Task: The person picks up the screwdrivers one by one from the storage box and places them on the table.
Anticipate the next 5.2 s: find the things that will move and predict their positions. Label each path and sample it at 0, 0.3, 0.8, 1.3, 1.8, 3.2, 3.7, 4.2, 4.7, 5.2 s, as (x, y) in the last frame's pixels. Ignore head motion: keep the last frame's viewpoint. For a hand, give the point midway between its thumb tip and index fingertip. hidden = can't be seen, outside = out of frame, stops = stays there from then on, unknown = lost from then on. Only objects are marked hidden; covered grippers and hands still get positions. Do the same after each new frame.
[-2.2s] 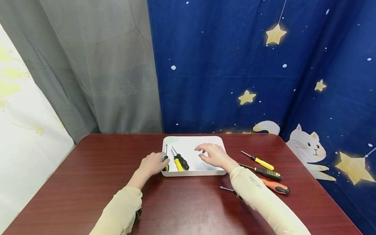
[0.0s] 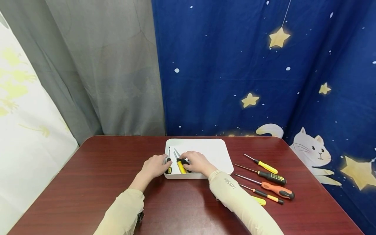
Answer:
black-handled screwdriver: (183, 161) (183, 160) (184, 160) (185, 160) (190, 158) (202, 154) (204, 154) (207, 155) (210, 157) (213, 158)
right hand: (178, 162) (179, 163) (179, 162) (180, 163) (187, 162) (200, 158) (203, 158) (206, 159) (208, 161) (212, 164)

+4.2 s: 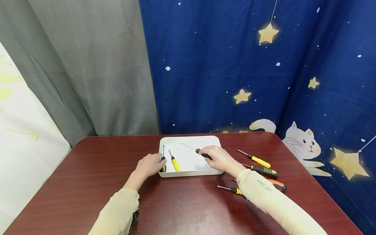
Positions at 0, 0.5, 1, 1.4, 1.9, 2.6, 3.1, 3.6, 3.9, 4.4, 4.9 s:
black-handled screwdriver: (200, 152) (203, 154) (206, 155) (209, 156) (213, 158) (212, 161) (210, 165) (208, 170) (206, 172) (203, 176) (199, 182)

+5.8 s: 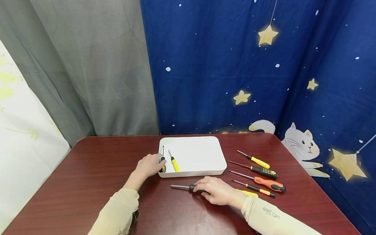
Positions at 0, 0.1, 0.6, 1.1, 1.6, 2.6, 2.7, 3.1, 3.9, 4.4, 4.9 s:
right hand: (195, 193) (194, 194) (193, 195) (192, 195) (193, 195) (185, 170) (184, 166) (181, 157) (178, 155) (173, 158) (169, 162)

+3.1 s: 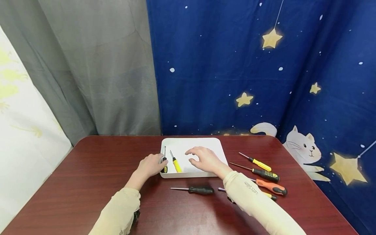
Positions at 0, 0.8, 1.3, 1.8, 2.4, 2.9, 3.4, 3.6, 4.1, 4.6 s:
right hand: (184, 158) (180, 156) (176, 159) (171, 163) (169, 164) (170, 164) (171, 163) (172, 163) (176, 164) (179, 163)

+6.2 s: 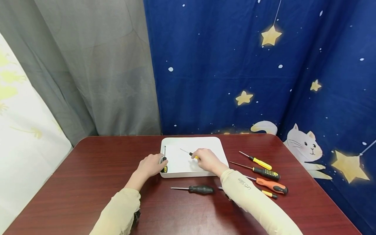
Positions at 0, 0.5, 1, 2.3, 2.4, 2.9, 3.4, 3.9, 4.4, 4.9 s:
yellow screwdriver with black collar: (193, 155) (197, 156) (200, 156) (211, 157) (213, 157) (218, 158) (224, 161) (230, 165) (235, 171) (239, 179)
right hand: (192, 159) (196, 159) (198, 159) (210, 161) (211, 161) (218, 163) (223, 166) (229, 171) (235, 178) (240, 186)

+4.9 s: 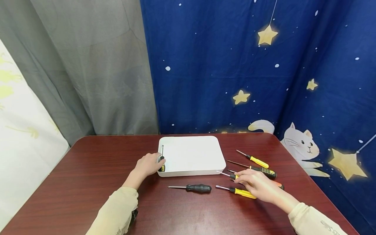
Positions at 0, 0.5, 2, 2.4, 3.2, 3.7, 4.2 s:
yellow screwdriver with black collar: (236, 178) (235, 187) (233, 199) stops
right hand: (237, 184) (236, 193) (233, 206) (233, 207) (231, 197) (227, 185) (221, 173)

